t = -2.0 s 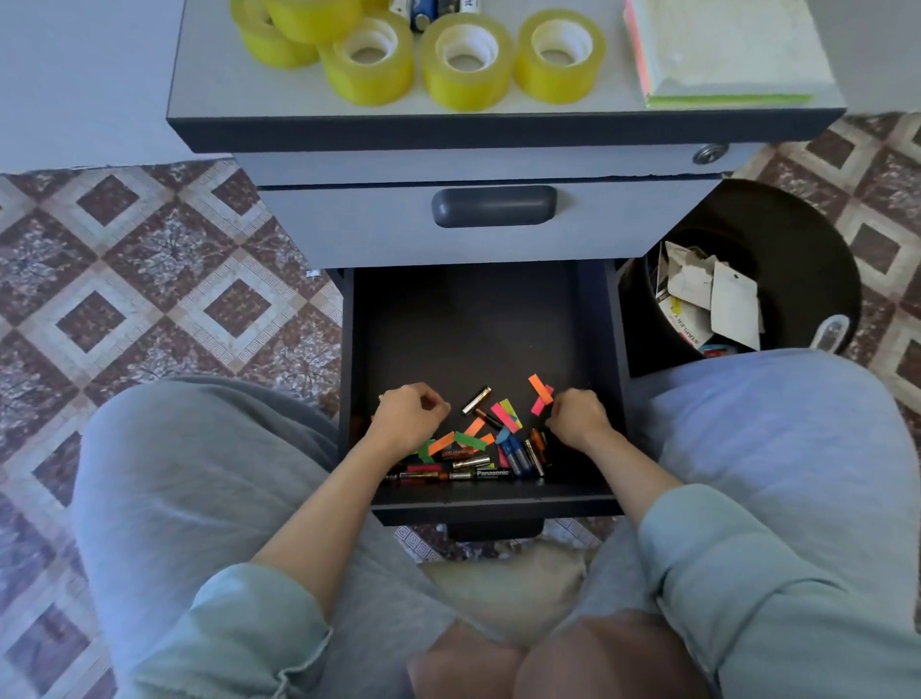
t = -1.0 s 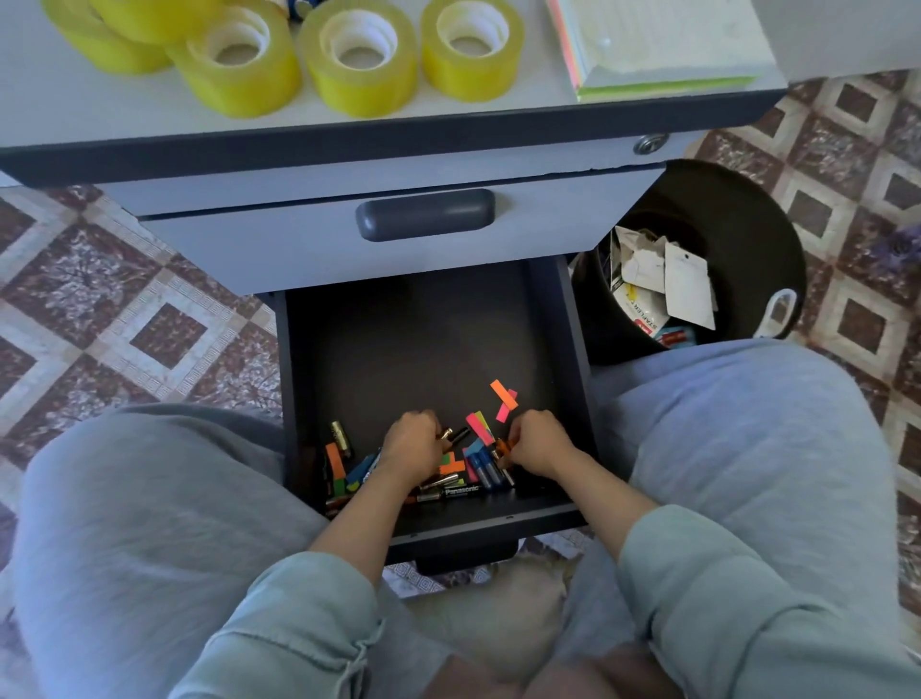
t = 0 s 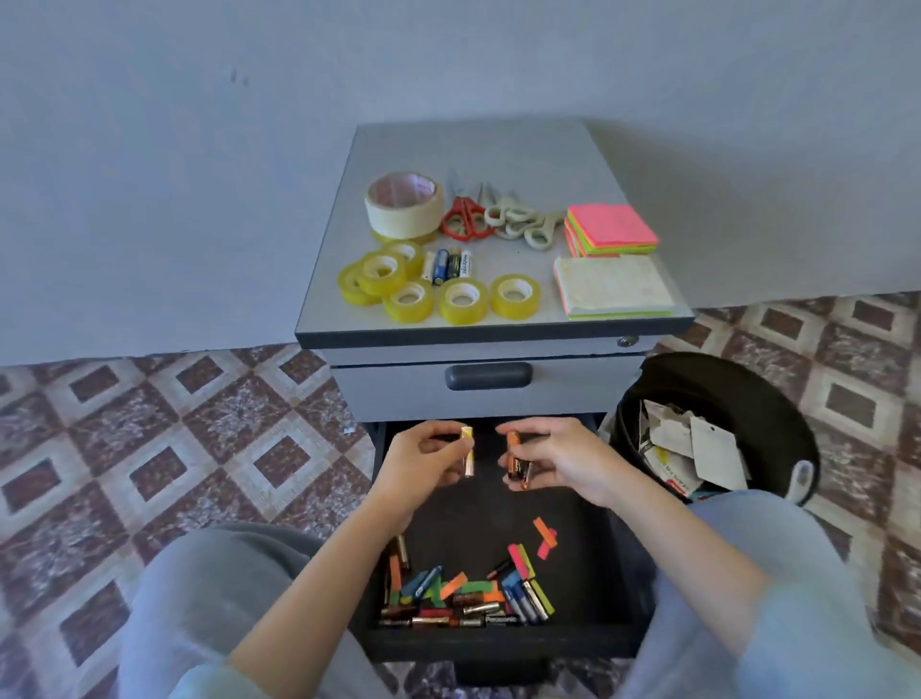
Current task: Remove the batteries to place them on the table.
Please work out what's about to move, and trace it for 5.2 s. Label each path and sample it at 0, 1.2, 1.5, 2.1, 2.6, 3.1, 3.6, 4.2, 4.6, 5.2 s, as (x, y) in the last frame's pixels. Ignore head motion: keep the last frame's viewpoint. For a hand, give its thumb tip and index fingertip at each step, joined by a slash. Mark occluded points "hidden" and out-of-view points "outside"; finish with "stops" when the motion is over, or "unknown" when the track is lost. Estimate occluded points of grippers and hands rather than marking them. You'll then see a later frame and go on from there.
white and gold battery: (468, 451) (481, 274) stops
orange and black batteries: (518, 458) (570, 269) (557, 259) (511, 255) (494, 265) stops
left hand: (469, 437)/(467, 427) (483, 259)/(467, 257) (469, 212)/(462, 220) (372, 235)/(351, 224) (370, 236)/(349, 227) (380, 240)/(356, 229) (387, 406)/(394, 410) (433, 566)/(432, 571) (424, 590)/(431, 593) (427, 603)/(436, 605)
right hand: (511, 454)/(495, 433) (561, 257)/(554, 251) (549, 251)/(546, 243) (497, 251)/(493, 243) (503, 255)/(489, 250) (504, 234)/(500, 242) (480, 365)/(483, 374) (500, 578)/(492, 583) (502, 586)/(481, 590) (499, 613)/(497, 607)

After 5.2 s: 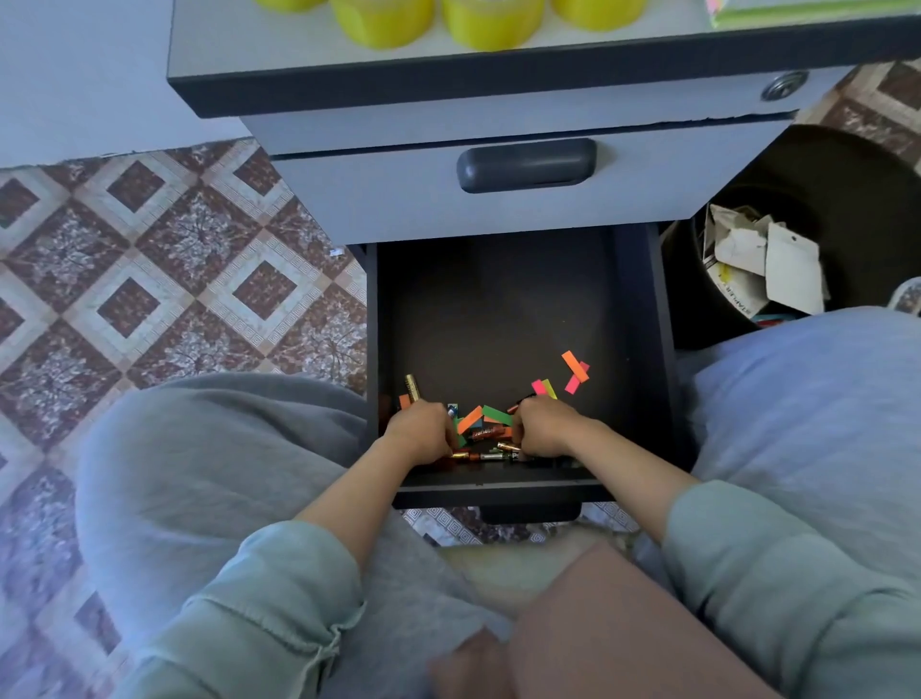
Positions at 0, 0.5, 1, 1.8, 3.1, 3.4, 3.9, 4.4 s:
gold and white battery: hidden hidden hidden (472, 389) outside outside outside outside
white and black batteries: hidden hidden (509, 454) (522, 387) outside outside outside outside
left hand: (444, 443)/(455, 443) (451, 443)/(450, 437) (448, 442)/(449, 442) (475, 393)/(477, 394) outside outside outside outside
right hand: (523, 451)/(519, 443) (521, 454)/(519, 450) (503, 453)/(499, 437) (509, 391)/(509, 394) outside outside outside outside

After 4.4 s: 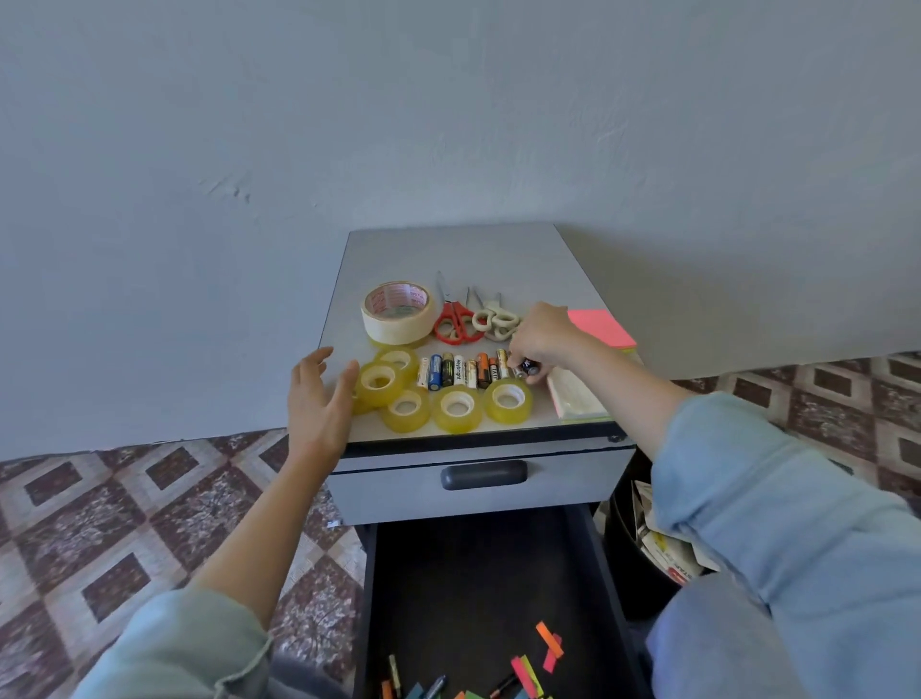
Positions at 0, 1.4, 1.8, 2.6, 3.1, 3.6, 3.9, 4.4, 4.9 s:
blue battery: hidden outside (436, 698) (436, 683) (450, 678) (469, 579) (477, 483) (451, 365) (434, 360)
white and gold battery: hidden outside outside outside (509, 694) (502, 572) (532, 459) (532, 360) (525, 365)
left hand: (348, 357)/(330, 344) (439, 625)/(445, 629) (437, 677)/(440, 683) (426, 676)/(422, 665) (454, 685)/(446, 675) (474, 574)/(464, 552) (483, 481)/(480, 454) (459, 360)/(452, 341) (441, 351)/(435, 334)
right hand: (512, 367)/(516, 360) (491, 611)/(488, 619) (549, 679)/(547, 687) outside outside (497, 578)/(495, 575) (527, 467)/(528, 435) (522, 353)/(525, 350) (526, 350)/(525, 346)

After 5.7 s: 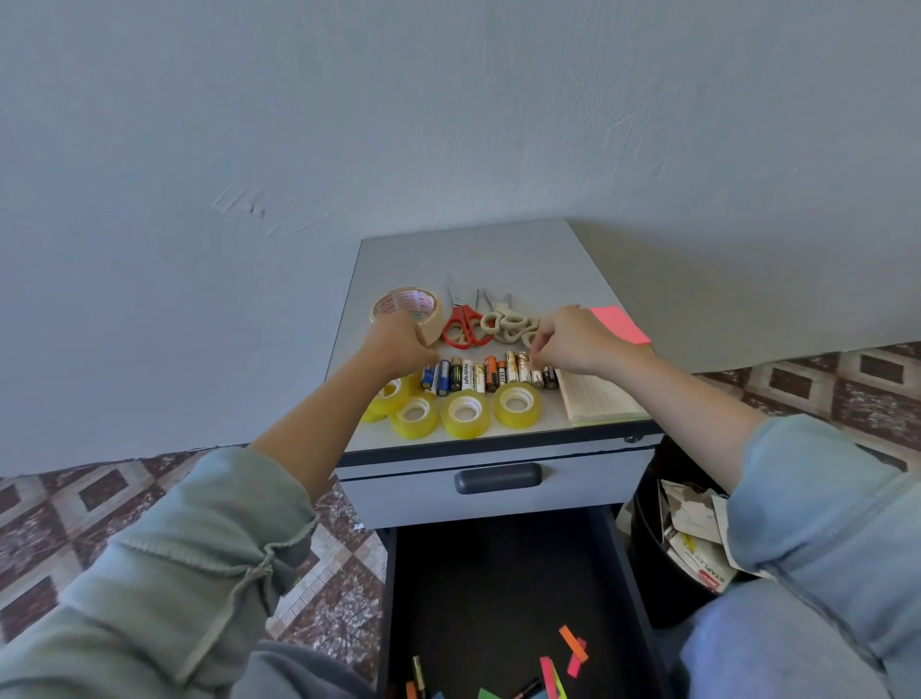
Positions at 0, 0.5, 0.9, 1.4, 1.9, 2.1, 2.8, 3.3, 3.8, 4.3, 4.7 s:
gold and copper batteries: hidden hidden hidden hidden hidden hidden outside outside outside (470, 698) (464, 650)
blue and black batteries: hidden hidden hidden hidden hidden hidden outside outside outside outside (496, 662)
left hand: (438, 352)/(425, 355) (425, 425)/(426, 437) (442, 635)/(449, 645) (423, 648)/(422, 639) (434, 696)/(440, 687) outside outside outside/(473, 698) outside outside/(470, 689) (469, 656)/(470, 657)
right hand: (533, 365)/(537, 365) (475, 476)/(480, 483) (486, 639)/(484, 646) (532, 672)/(520, 667) outside outside outside outside outside outside (491, 670)/(491, 659)

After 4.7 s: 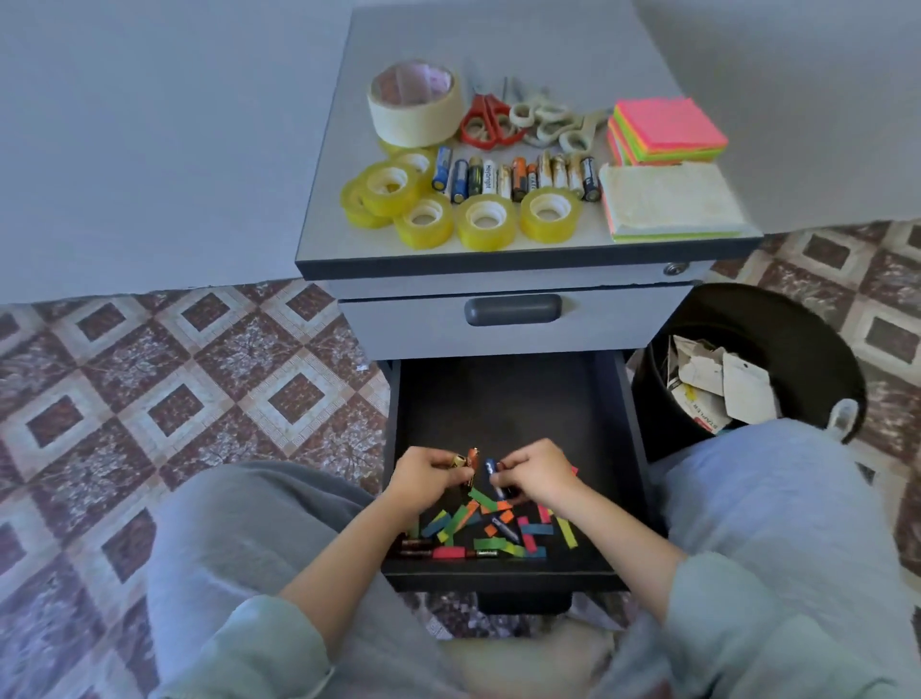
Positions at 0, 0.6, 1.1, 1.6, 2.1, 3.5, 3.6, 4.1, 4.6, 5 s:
gold and copper batteries: (466, 466) (483, 315) (460, 172) (496, 175) (501, 174) stops
blue and black batteries: (495, 477) (554, 304) (596, 199) (626, 199) (602, 191) (528, 169) stops
left hand: (471, 471)/(471, 472) (494, 309)/(494, 317) (498, 155)/(454, 118) (517, 167)/(484, 148) (501, 155)/(482, 158) (494, 172)/(485, 155) (493, 171)/(484, 156) (500, 181)/(501, 181) (473, 442)/(476, 447) (447, 495)/(454, 501)
right hand: (491, 482)/(490, 474) (545, 306)/(529, 273) (587, 195)/(578, 169) (617, 193)/(609, 165) (590, 186)/(584, 161) (542, 153)/(547, 145) (545, 153)/(546, 150) (546, 175)/(542, 179) (504, 441)/(501, 444) (500, 488)/(492, 491)

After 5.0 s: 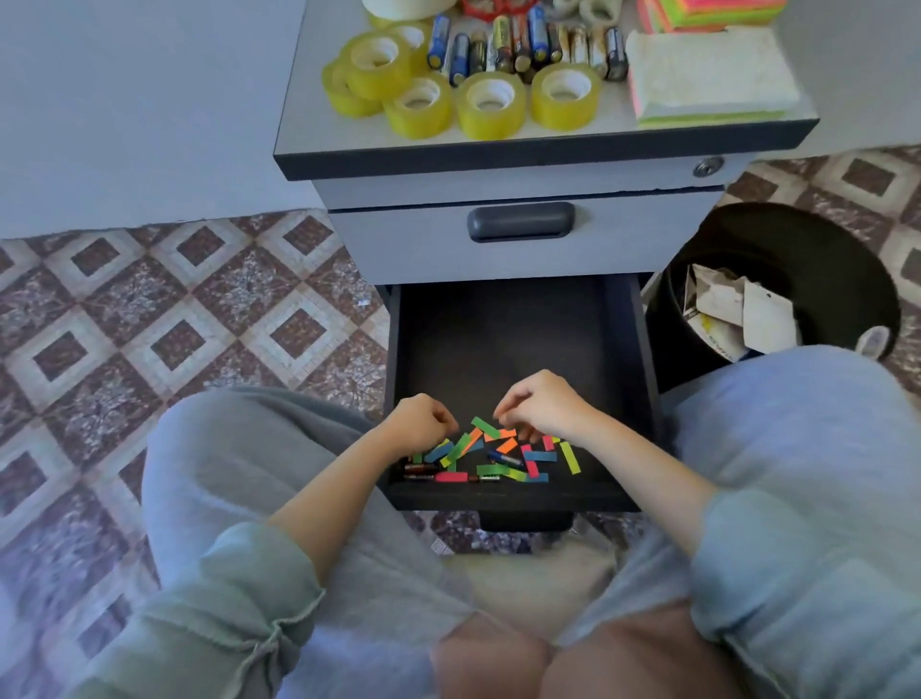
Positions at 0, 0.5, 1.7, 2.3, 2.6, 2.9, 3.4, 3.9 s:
brown and silver batteries: hidden hidden (449, 438) (433, 443) (442, 438) (452, 418) (471, 376) (531, 215)
blue and orange-tipped batteries: hidden hidden (493, 458) (497, 444) (495, 445) (503, 427) (537, 382) (592, 214)
left hand: (449, 422)/(456, 429) (431, 455)/(431, 453) (453, 440)/(448, 446) (435, 432)/(430, 439) (445, 437)/(443, 445) (455, 418)/(453, 423) (476, 382)/(484, 378) (534, 223)/(546, 216)
right hand: (504, 415)/(495, 417) (500, 453)/(492, 446) (494, 462)/(500, 466) (496, 445)/(495, 453) (497, 449)/(492, 453) (498, 434)/(497, 425) (524, 387)/(520, 375) (570, 217)/(564, 188)

